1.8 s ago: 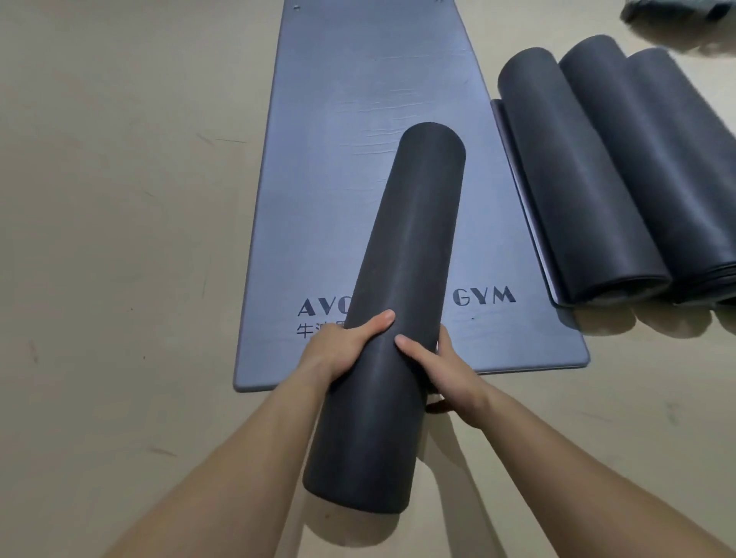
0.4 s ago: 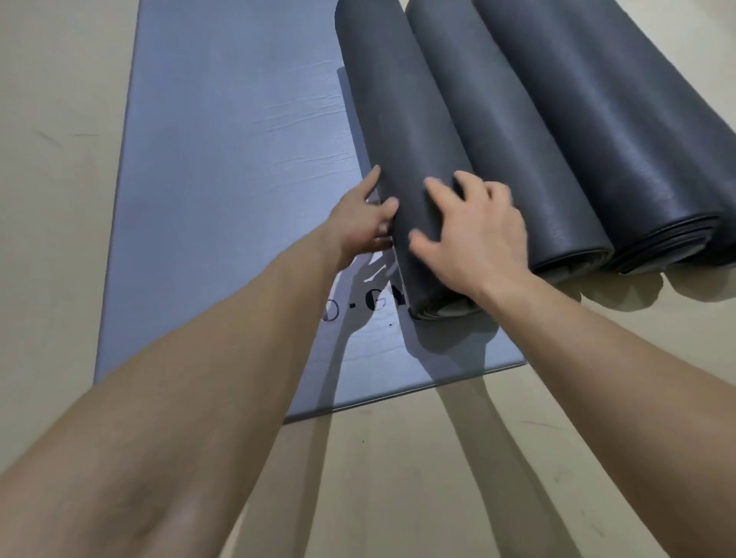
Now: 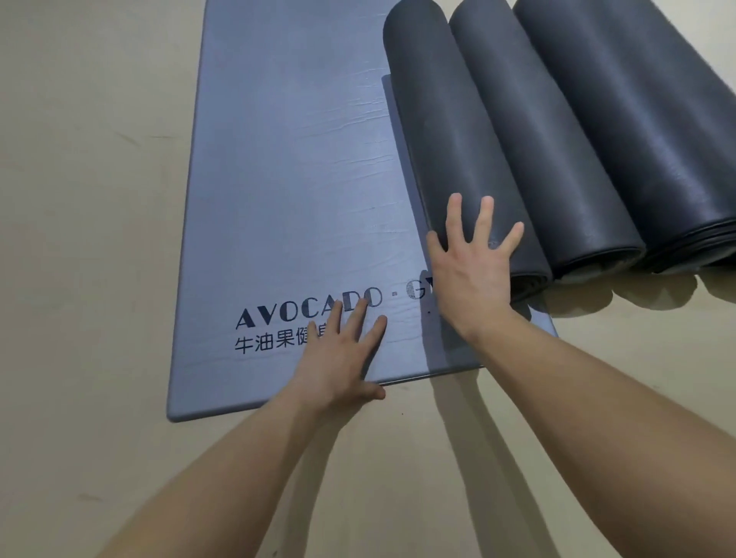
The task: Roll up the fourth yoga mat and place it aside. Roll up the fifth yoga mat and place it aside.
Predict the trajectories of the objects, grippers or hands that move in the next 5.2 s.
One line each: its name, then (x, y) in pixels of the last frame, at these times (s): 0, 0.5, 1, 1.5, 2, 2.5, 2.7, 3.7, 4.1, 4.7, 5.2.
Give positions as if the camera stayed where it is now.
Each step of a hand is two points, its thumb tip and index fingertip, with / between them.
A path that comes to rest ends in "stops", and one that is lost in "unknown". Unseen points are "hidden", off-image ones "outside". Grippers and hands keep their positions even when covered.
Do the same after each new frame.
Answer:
rolled black yoga mat: (460, 140) (463, 135) (462, 135) (454, 157) stops
blue-grey yoga mat with black underside: (316, 144) (312, 132) (292, 182) (264, 224) (267, 223) (226, 225) (217, 228) (207, 240) (234, 257) (234, 263) (234, 271)
left hand: (384, 392)/(382, 317) (295, 365)/(335, 324) (173, 455)/(237, 409) (184, 553)/(217, 501) (100, 511)/outside (76, 531)/outside (89, 537)/(38, 513) (90, 484)/(98, 487) (118, 436)/(106, 449) (146, 497)/(128, 453) (139, 476)/(116, 475)
right hand: (447, 281)/(442, 234) (452, 277)/(439, 221) (447, 278)/(438, 222) (398, 386)/(415, 360) (352, 478)/(413, 411) (337, 430)/(375, 375) (316, 449)/(335, 408) (270, 506)/(232, 479) (263, 390)/(266, 392) (221, 467)/(261, 407) (196, 483)/(245, 409)

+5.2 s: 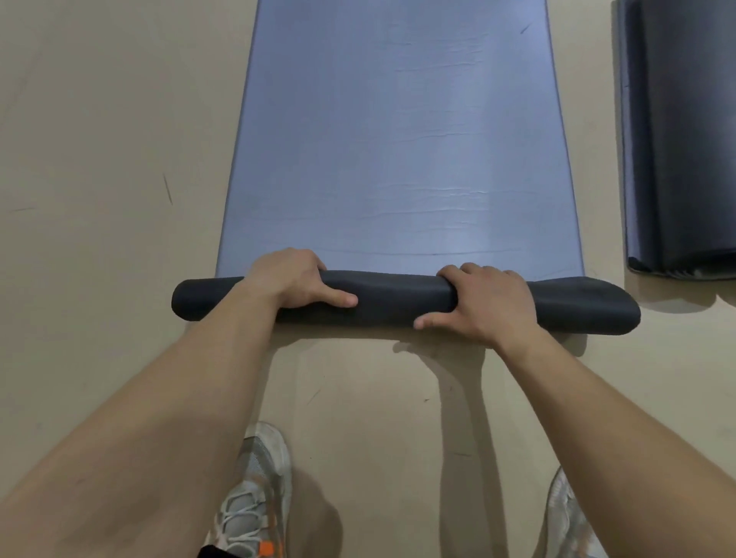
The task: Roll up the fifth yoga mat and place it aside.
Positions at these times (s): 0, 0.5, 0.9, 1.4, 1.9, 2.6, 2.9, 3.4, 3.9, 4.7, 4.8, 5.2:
blue-grey yoga mat with black underside: (403, 161) (403, 143) (404, 137) (406, 148) (406, 136) (412, 143) (409, 136) (408, 142) (404, 149) (418, 164) (419, 162) (420, 158)
left hand: (360, 297)/(320, 292) (364, 294)/(352, 228) (339, 296)/(348, 250) (371, 304)/(357, 241) (356, 282)/(349, 208) (375, 306)/(371, 245) (378, 276)/(365, 215) (382, 285)/(358, 236) (383, 305)/(350, 219) (384, 295)/(362, 225) (390, 282)/(366, 219) (389, 239)/(341, 201)
right hand: (410, 318)/(439, 280) (414, 315)/(432, 246) (438, 299)/(432, 257) (430, 300)/(433, 247) (426, 277)/(428, 202) (447, 313)/(451, 245) (434, 277)/(441, 208) (436, 284)/(439, 237) (422, 279)/(426, 198) (431, 295)/(436, 225) (429, 283)/(435, 211) (430, 255)/(445, 206)

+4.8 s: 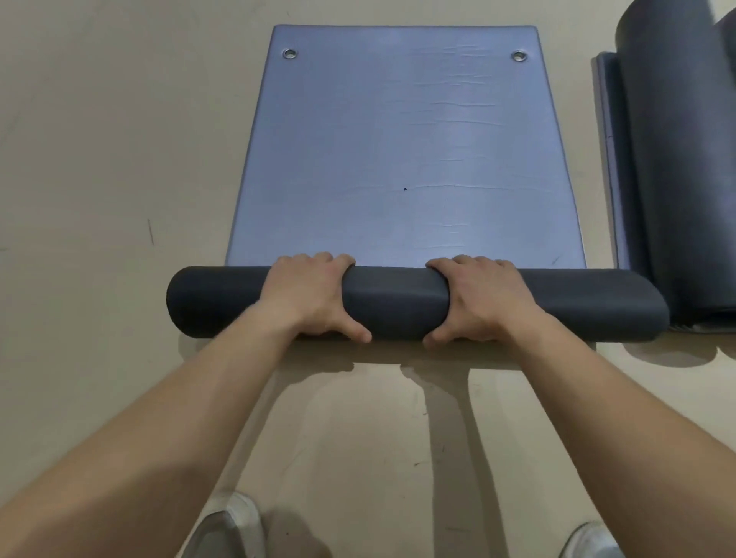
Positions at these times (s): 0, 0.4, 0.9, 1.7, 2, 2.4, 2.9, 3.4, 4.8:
blue-grey yoga mat with black underside: (407, 213) (408, 208) (412, 240) (427, 268) (432, 261) (428, 239) (423, 289) (427, 258) (402, 294)
left hand: (376, 337)/(353, 267) (376, 293)/(328, 249) (389, 311)/(351, 279) (373, 346)/(374, 279) (381, 293)/(355, 240) (385, 294)/(363, 220) (351, 357)/(365, 282) (382, 293)/(379, 222) (410, 339)/(364, 278)
right hand: (418, 338)/(425, 260) (419, 308)/(435, 256) (428, 372)/(443, 266) (452, 359)/(447, 286) (429, 338)/(443, 252) (448, 328)/(460, 231) (448, 385)/(458, 282) (452, 328)/(465, 229) (425, 279)/(474, 252)

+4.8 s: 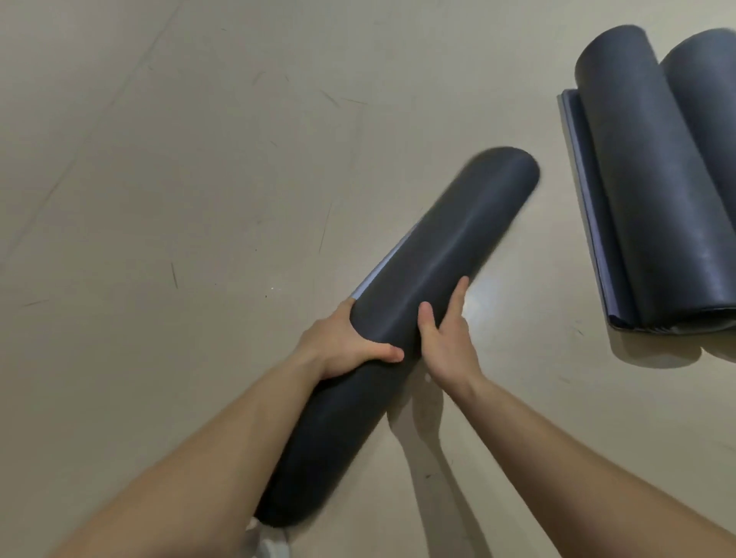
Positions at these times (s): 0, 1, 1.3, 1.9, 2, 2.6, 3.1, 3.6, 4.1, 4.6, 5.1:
blue-grey yoga mat with black underside: (400, 316) (421, 362) (428, 356) (407, 342) (409, 346) (412, 350) (386, 383) (522, 361) (640, 112) outside hidden
left hand: (410, 356)/(366, 305) (439, 353)/(421, 397) (283, 250)/(217, 241) (293, 258)/(231, 243) (291, 257)/(229, 244) (355, 354)/(366, 397) (434, 417)/(353, 409) unknown
right hand: (419, 302)/(462, 275) (597, 368)/(668, 394) (597, 351)/(659, 377) (577, 362)/(634, 353) (497, 372)/(535, 317) (454, 424)/(485, 325) (404, 492)/(451, 401) unknown

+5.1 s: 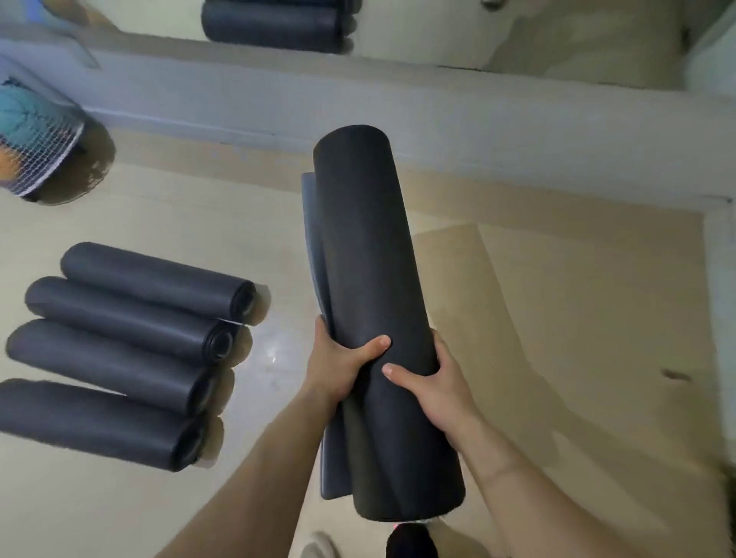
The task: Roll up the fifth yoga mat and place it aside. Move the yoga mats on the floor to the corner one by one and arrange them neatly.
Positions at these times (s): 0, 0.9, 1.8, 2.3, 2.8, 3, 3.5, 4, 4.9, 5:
rolled black yoga mat: (92, 423) (92, 423) (92, 423) (92, 423) (92, 423) (92, 423) (92, 423) (92, 423) (104, 423) (94, 438)
blue-grey yoga mat with black underside: (383, 322) (679, 316) (694, 300) (700, 297) stops
left hand: (391, 339)/(351, 315) (721, 321)/(669, 296) (719, 325)/(671, 305) (658, 326)/(633, 319) (557, 323)/(538, 320) (456, 365)/(440, 360) (171, 509)/(167, 506) (28, 457)/(28, 460) (48, 428)/(80, 428) (42, 443)/(70, 442)
right hand: (384, 369)/(406, 329) (715, 336)/(727, 328) (719, 336)/outside (709, 326)/(717, 313) (611, 297)/(600, 277) (492, 318)/(480, 297) (222, 416)/(215, 392) (127, 407)/(135, 391) (72, 452)/(99, 399) (54, 467)/(88, 415)

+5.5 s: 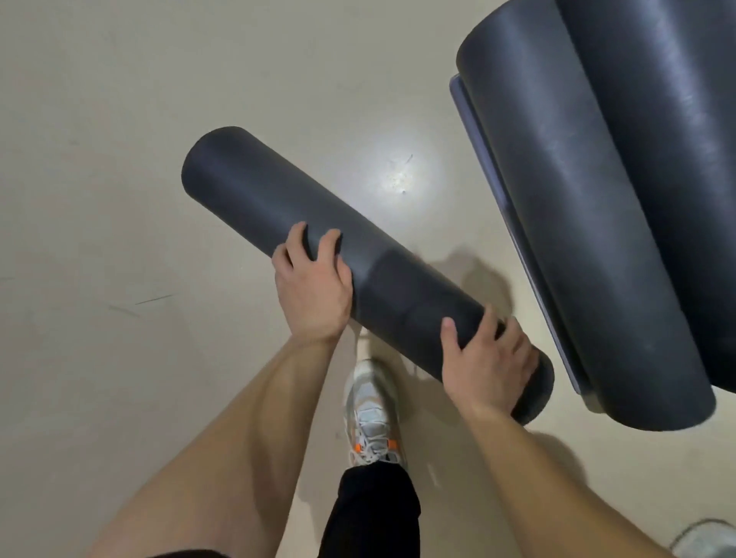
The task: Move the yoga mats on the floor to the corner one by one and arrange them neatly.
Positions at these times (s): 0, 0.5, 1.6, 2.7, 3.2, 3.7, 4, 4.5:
rolled black yoga mat: (368, 270) (364, 271) (366, 281) hidden hidden outside outside outside
left hand: (336, 255)/(329, 236) (268, 167)/(192, 143) (344, 285)/(371, 296) unknown
right hand: (443, 321)/(489, 310) (515, 361)/(538, 403) (367, 315)/(397, 260) unknown

